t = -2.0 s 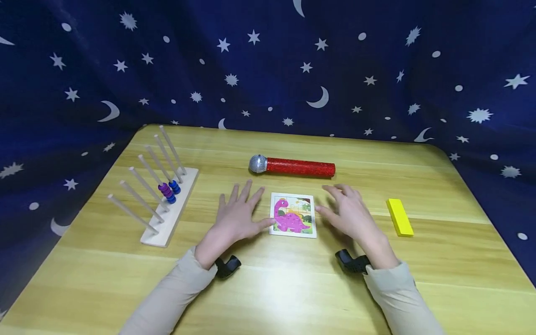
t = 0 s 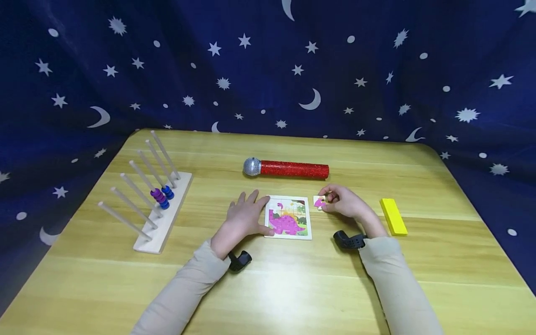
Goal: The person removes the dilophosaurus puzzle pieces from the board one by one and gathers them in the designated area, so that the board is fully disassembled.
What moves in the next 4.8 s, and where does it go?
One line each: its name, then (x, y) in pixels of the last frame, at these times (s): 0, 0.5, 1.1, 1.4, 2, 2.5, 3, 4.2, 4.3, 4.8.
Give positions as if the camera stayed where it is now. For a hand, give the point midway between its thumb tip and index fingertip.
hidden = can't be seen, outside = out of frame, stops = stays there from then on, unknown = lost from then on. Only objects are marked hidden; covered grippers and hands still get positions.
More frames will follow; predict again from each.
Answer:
pale sky puzzle piece: (288, 205) (288, 205) (287, 204) (287, 204) (288, 203) (336, 198) stops
corner puzzle piece with dark foliage: (299, 206) (299, 206) (299, 206) (299, 206) (299, 206) (299, 206) (299, 206) (300, 205) (300, 205) (347, 200)
right hand: (328, 204) (298, 210) (297, 209) (297, 208) (300, 205) (347, 200) (349, 200) (308, 209) (308, 208) (356, 201)

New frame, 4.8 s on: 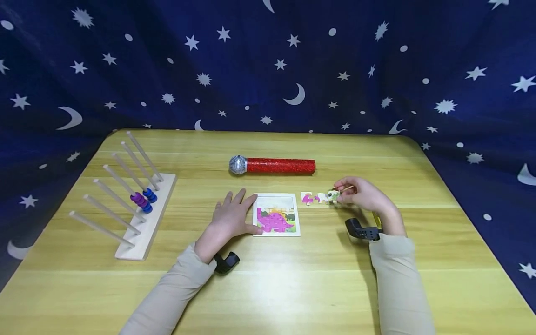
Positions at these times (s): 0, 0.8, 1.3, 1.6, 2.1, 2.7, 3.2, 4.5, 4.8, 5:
puzzle piece with pink dinosaur neck: (264, 215) (264, 215) (264, 215) (263, 214) (263, 213) (269, 210) (307, 215) hidden hidden hidden
right hand: (342, 195) (315, 196) (272, 217) (273, 217) (273, 214) (280, 210) (319, 214) (284, 218) (284, 216) (290, 214)

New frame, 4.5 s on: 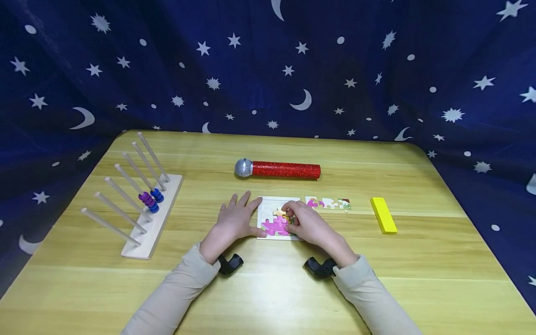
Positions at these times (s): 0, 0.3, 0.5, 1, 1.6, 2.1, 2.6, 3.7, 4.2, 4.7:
pink and orange dinosaur back puzzle piece: (280, 217) (279, 217) (284, 216) (330, 219) (331, 219) hidden hidden (332, 221) stops
yellow and green edge puzzle piece: (293, 219) (293, 219) (293, 219) (293, 219) (293, 219) (293, 219) (293, 219) (337, 209) (348, 221) (347, 221)
right hand: (289, 221) (289, 219) (295, 217) (342, 220) (331, 216) (301, 224) (302, 223) (347, 214) (359, 223) (300, 226)

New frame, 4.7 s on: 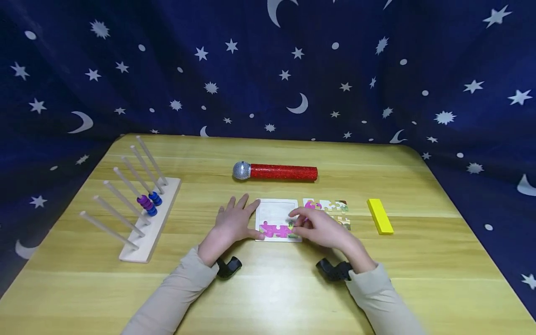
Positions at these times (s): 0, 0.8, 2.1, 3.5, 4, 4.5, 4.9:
pink dinosaur chest corner puzzle piece: (266, 231) (266, 231) (312, 237) hidden hidden hidden hidden
right hand: (298, 227) (275, 235) (321, 236) (289, 237) stops

